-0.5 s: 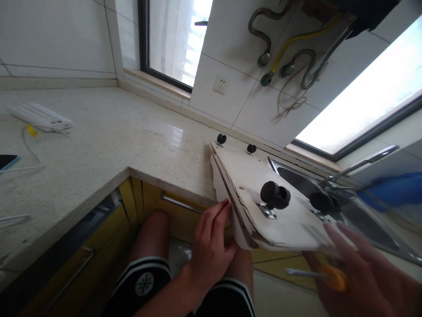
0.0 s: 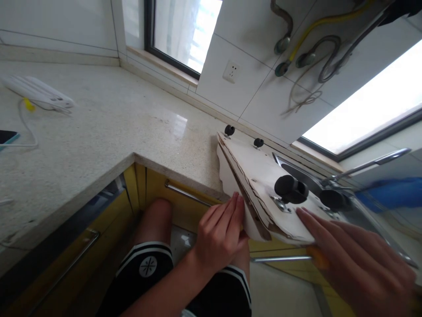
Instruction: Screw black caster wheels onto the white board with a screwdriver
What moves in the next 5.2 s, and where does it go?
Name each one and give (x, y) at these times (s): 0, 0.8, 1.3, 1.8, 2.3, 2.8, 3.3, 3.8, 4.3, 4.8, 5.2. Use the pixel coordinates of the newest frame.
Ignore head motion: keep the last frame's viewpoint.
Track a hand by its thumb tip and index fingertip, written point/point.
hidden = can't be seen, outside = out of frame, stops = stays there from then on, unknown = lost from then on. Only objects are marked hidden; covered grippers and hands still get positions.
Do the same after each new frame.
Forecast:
white board with black caster wheels: (270, 185) (270, 183) (271, 182) (271, 178) (269, 177) (267, 179) (267, 177) (266, 173) (263, 171) (262, 172) (268, 176)
yellow-handled screwdriver: (318, 257) (319, 249) (322, 247) (321, 245) (317, 244) (314, 244) (313, 243) (311, 238) (307, 235) (300, 236) (290, 245)
white wavy-edged side panel: (231, 187) (230, 184) (231, 182) (227, 174) (228, 173) (228, 173) (227, 171) (226, 169) (225, 168) (224, 166) (225, 163)
left hand: (248, 223)/(244, 199) (239, 215)/(242, 193) (244, 213)/(244, 191) (240, 202)/(238, 181) (241, 201)/(239, 179) (238, 203)/(240, 182) (238, 201)/(234, 177) (239, 196)/(233, 171) (229, 194)/(233, 171) (232, 192)/(234, 168) (223, 185)/(227, 160)
right hand: (311, 236)/(307, 214) (309, 229)/(308, 206) (311, 223)/(308, 205) (310, 217)/(310, 202) (306, 218)/(303, 202) (304, 218)/(300, 203) (301, 217)/(298, 201) (300, 214)/(297, 200) (298, 211)/(293, 197) (288, 214)/(284, 197) (285, 226)/(277, 207)

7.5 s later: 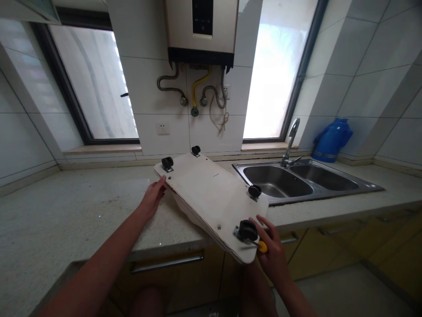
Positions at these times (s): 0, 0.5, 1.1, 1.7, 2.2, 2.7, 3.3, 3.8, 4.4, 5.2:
white board with black caster wheels: (210, 195) (210, 197) (208, 206) (207, 216) (205, 213) (205, 212) (199, 209) (204, 198) (194, 180) (199, 178)
yellow-handled screwdriver: (262, 247) (278, 277) (290, 281) (301, 292) (285, 279) (287, 272) (278, 262) (283, 249) (267, 185) (257, 169)
white wavy-edged side panel: (191, 217) (194, 219) (202, 244) (207, 261) (204, 258) (203, 253) (197, 250) (200, 235) (188, 185) (196, 167)
dark metal screw: (219, 227) (222, 229) (242, 244) (254, 254) (250, 243) (249, 237) (242, 228) (248, 211) hidden hidden
dark metal screw: (169, 178) hidden hidden (157, 232) (151, 232) (152, 228) (144, 223) (147, 203) hidden hidden
left hand: (164, 176)/(163, 177) (170, 176)/(166, 173) (163, 204)/(150, 203) (152, 226)/(139, 222) (147, 226)/(113, 219) (150, 228)/(122, 215) (142, 247)/(128, 223) (141, 232)/(130, 202) (133, 185)/(127, 162) (150, 166)/(158, 151)
right hand: (263, 243)/(251, 220) (265, 257)/(258, 248) (277, 258)/(273, 255) (270, 272)/(284, 254) (261, 265)/(282, 246) (265, 254)/(286, 235) (258, 247)/(280, 232) (262, 240)/(287, 210) (244, 190)/(259, 161) (243, 165)/(248, 151)

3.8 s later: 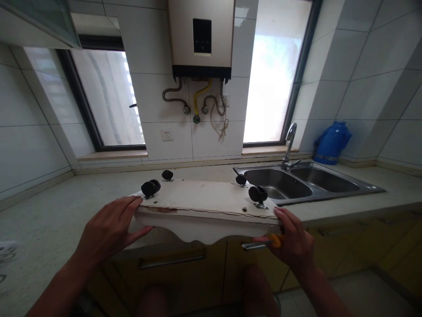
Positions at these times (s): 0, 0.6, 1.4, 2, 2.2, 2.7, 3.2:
white board with black caster wheels: (204, 198) (196, 182) (201, 180) (198, 180) stops
yellow-handled screwdriver: (274, 241) (260, 185) (254, 171) (259, 165) stops
white wavy-edged side panel: (201, 230) (191, 186) (197, 170) (198, 175) (200, 176) (203, 189) (165, 227)
dark metal screw: (245, 210) hidden hidden hidden hidden (229, 165) (229, 165)
dark metal screw: (156, 202) hidden hidden hidden hidden (160, 164) (160, 164)
left hand: (149, 229)/(140, 202) (143, 187)/(137, 167) (157, 170)/(164, 157) (158, 178)/(165, 164) (164, 175)/(175, 161) (184, 178)/(199, 172) (142, 217)/(161, 207)
right hand: (256, 235)/(277, 207) (240, 190)/(253, 164) (240, 168)/(245, 155) (244, 163)/(246, 156) stops

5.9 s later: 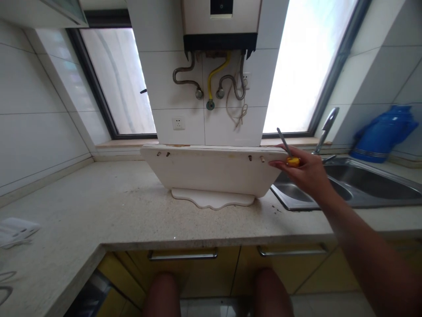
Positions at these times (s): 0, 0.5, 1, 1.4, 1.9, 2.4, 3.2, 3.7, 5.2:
dark metal screw: (251, 158) (251, 158) (251, 158) (251, 158) (252, 159) (250, 139) hidden hidden hidden

